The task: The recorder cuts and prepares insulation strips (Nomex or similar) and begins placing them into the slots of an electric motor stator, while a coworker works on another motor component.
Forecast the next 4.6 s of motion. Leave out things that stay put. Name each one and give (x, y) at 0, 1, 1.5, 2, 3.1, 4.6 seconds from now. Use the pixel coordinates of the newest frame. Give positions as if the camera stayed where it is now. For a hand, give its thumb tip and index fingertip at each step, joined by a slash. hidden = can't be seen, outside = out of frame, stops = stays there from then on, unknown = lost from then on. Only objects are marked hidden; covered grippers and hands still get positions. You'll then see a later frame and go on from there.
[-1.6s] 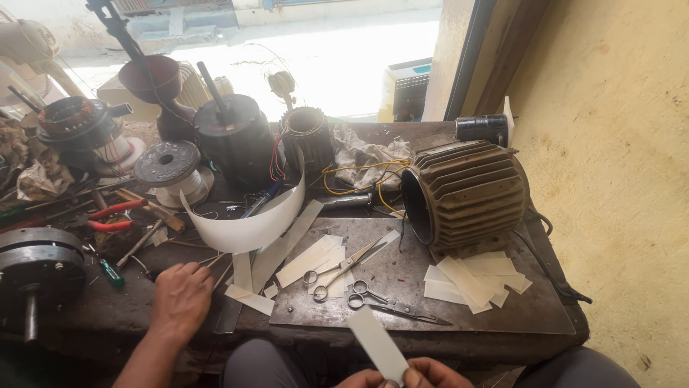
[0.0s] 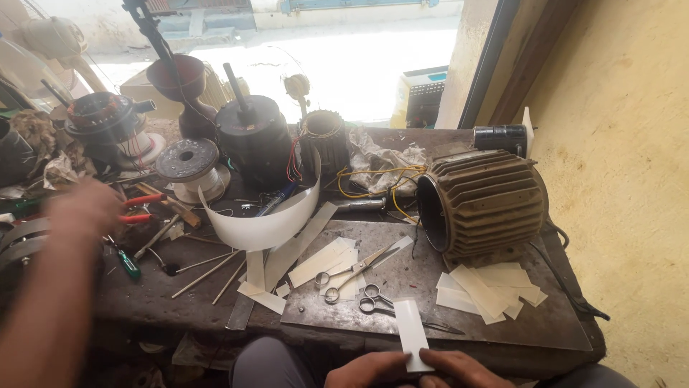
white insulation strip: (411, 335) (407, 329) (390, 344) (380, 333) (382, 343) (397, 293)
left hand: (126, 216)/(124, 222) (11, 182)/(30, 197) (39, 164)/(61, 183) (344, 352)/(356, 351) unknown
right hand: (431, 381)/(422, 362) (438, 378)/(432, 369) (429, 373)/(429, 369) (418, 353)/(420, 349) (416, 361)/(407, 362) (405, 297)/(404, 301)

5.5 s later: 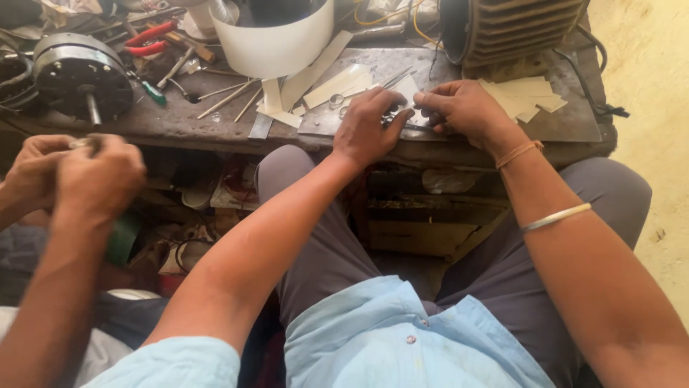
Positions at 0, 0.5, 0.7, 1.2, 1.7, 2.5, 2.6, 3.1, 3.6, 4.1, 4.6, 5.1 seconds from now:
white insulation strip: (408, 94) (407, 99) (406, 91) (400, 84) (387, 126) (409, 78) (409, 79) (420, 93) (421, 106) (399, 113) (399, 97) (416, 107)
left hand: (411, 114)/(402, 105) (412, 120)/(403, 112) (410, 117)/(402, 108) (401, 117)/(397, 106) (400, 151)/(386, 148) (417, 100)/(417, 84) (419, 105)/(420, 85) (411, 86)/(409, 74) (415, 117)/(414, 106) (394, 124)/(395, 121) (405, 119)/(406, 98) (408, 117)/(410, 105)
right hand: (418, 98)/(419, 108) (420, 106)/(422, 114) (418, 103)/(420, 111) (415, 110)/(416, 115) (412, 149)/(409, 148) (431, 97)/(423, 112) (432, 94)/(423, 111) (433, 101)/(431, 86) (431, 119)/(436, 112) (417, 130)/(427, 99) (423, 121)/(415, 113) (427, 127)/(430, 117)

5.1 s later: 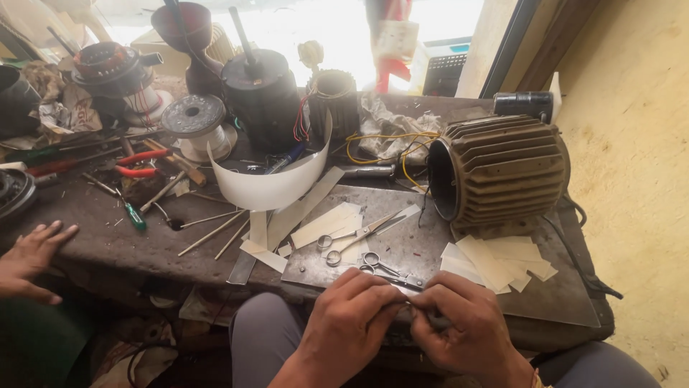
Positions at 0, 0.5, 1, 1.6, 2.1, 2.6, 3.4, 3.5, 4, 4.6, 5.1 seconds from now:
white insulation strip: (405, 291) (328, 270) (351, 268) (351, 270) (343, 259) (347, 268) (353, 268) (354, 268) (359, 269) (396, 300) (533, 245)
dark metal scissors: (390, 274) (390, 274) (419, 237) (418, 251) (388, 259) (395, 259) (368, 293) (367, 296) (411, 308) (437, 301) (443, 308)
left hand: (396, 305)/(398, 294) (333, 275)/(333, 270) (378, 315)/(364, 282) (378, 324)/(368, 282) (376, 313)/(366, 281) (371, 307)/(367, 288) (366, 312)/(365, 266) (365, 315)/(366, 269) (366, 314)/(368, 272) (385, 311)/(380, 289) (350, 276)/(369, 265)
right hand: (416, 310)/(420, 302) (422, 285)/(429, 271) (443, 264)/(446, 240) (435, 265)/(433, 254) (389, 273)/(397, 266) (400, 270)/(409, 261) (391, 318)/(375, 287) (392, 321)/(374, 289) (425, 331)/(412, 295) (413, 326)/(427, 323) (407, 315)/(421, 316)

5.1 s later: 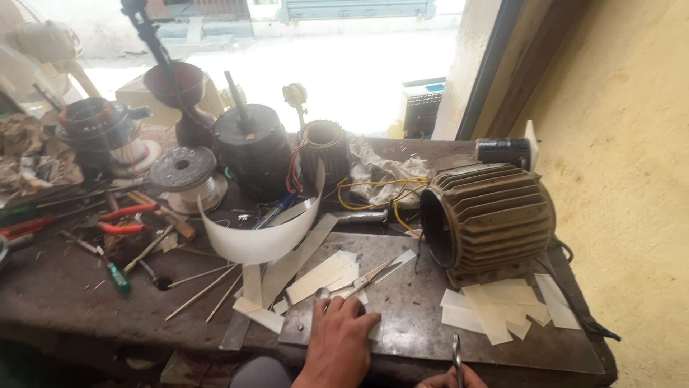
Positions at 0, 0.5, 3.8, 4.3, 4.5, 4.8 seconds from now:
dark metal scissors: (458, 361) (557, 318) hidden hidden hidden hidden
left hand: (360, 331)/(377, 318) (372, 349)/(377, 326) (408, 376)/(383, 325) (406, 378)/(382, 326) stops
right hand: (418, 367)/(432, 366) (540, 333)/(557, 347) unknown

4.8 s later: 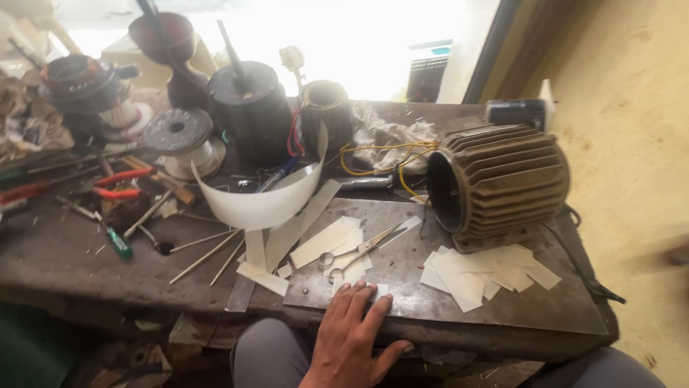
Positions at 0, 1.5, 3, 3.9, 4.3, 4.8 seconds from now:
dark metal scissors: hidden (408, 279) (433, 347) (494, 342) (559, 236) (410, 290)
white insulation strip: (377, 291) (353, 290) (367, 307) hidden hidden hidden
left hand: (406, 345)/(384, 296) (391, 339)/(375, 299) (385, 339)/(387, 320) (350, 296)/(365, 284) (379, 323)/(374, 291) (393, 339)/(377, 295)

